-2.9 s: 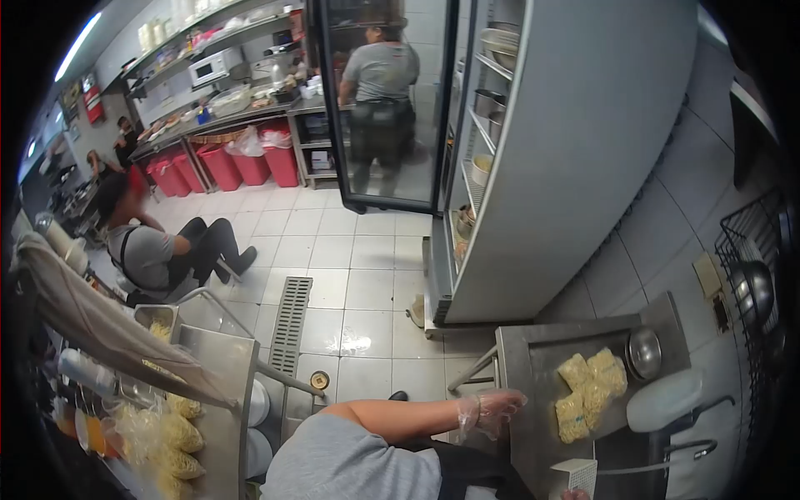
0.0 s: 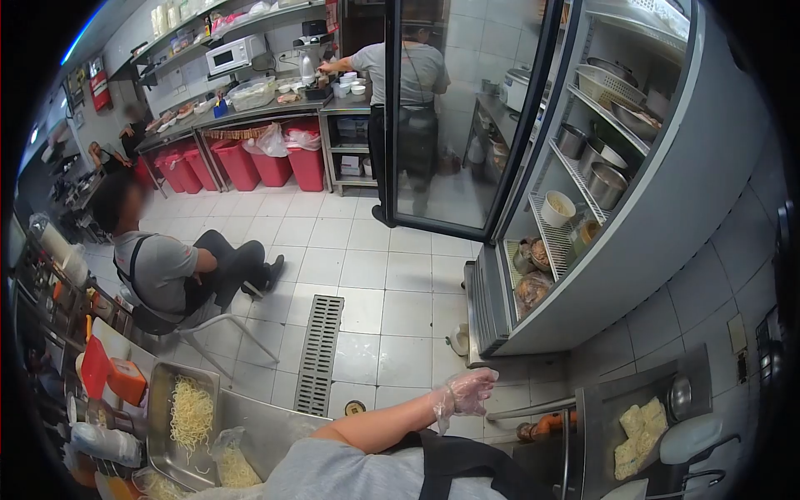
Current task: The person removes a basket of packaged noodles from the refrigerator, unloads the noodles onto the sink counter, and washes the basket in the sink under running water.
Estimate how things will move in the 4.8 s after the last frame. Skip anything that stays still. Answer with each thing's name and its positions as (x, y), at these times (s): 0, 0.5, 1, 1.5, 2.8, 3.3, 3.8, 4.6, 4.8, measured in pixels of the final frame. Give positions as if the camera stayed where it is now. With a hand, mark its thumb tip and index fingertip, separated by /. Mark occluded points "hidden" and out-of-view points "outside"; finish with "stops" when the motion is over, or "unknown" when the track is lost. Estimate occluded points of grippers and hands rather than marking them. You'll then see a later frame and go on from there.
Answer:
white perforated plastic basket: hidden hidden (623, 498) hidden hidden outside outside outside outside

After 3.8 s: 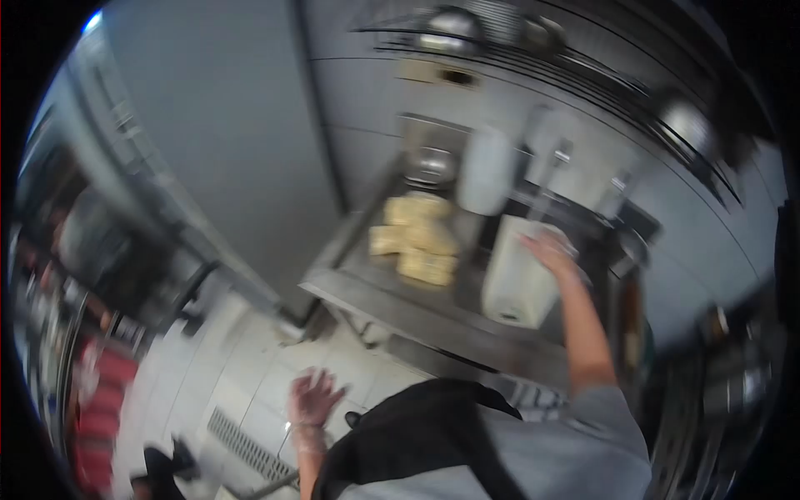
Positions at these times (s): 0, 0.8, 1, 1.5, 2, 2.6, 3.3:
white perforated plastic basket: (522, 272) (516, 271) (510, 269) (525, 295) (553, 279) (537, 295) (543, 257)
left hand: (303, 378)/(311, 371) (310, 370)/(317, 362) (310, 372)/(317, 363) (311, 375)/(320, 367) (329, 371)/(333, 371) (315, 381)/(322, 374) (322, 372)/(328, 363)
right hand: (522, 238)/(539, 239) (505, 238)/(523, 240) (501, 241)/(519, 244) (536, 286)/(542, 281) (580, 270)/(585, 274) (575, 274)/(577, 273) (547, 273)/(548, 270)

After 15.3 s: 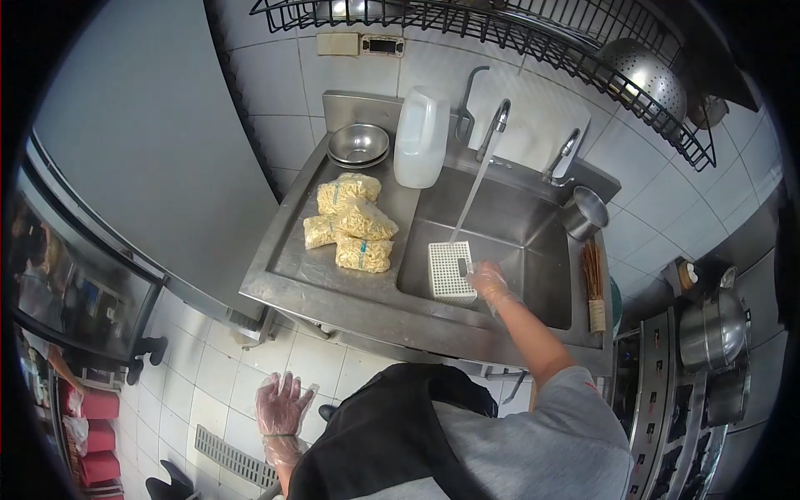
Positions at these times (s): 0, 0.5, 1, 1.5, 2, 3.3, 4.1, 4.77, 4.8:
right hand: (470, 275)/(474, 270) (487, 275)/(491, 275) (489, 272)/(492, 269) (483, 268)/(489, 263) (484, 273)/(482, 261) (487, 256)/(493, 253) (497, 255)/(499, 254) (487, 269)/(488, 260) (486, 271)/(487, 261)

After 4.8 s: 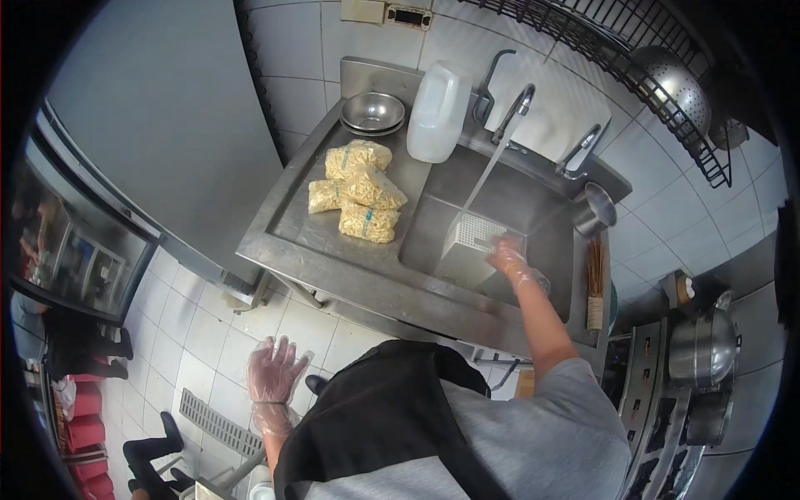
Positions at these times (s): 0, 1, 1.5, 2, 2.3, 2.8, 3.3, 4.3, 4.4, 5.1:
white perforated plastic basket: (470, 250) (474, 250) (473, 254) (487, 246) (469, 238) (450, 241) stops
left hand: (265, 349)/(273, 338) (266, 344)/(275, 332) (267, 346)/(276, 334) (267, 347)/(278, 335) (266, 352)/(274, 339) (264, 357)/(272, 345) (273, 348)/(280, 338) (276, 370)/(288, 365) (282, 384)/(290, 381) (304, 420)/(300, 422)
right hand: (491, 254)/(492, 244) (502, 256)/(505, 250) (505, 256)/(509, 253) (510, 250)/(516, 247) (497, 243)/(500, 245) (470, 257)/(467, 261) (505, 257)/(502, 260) (533, 301)/(535, 300) (533, 312)/(537, 308) (547, 281)/(549, 277)

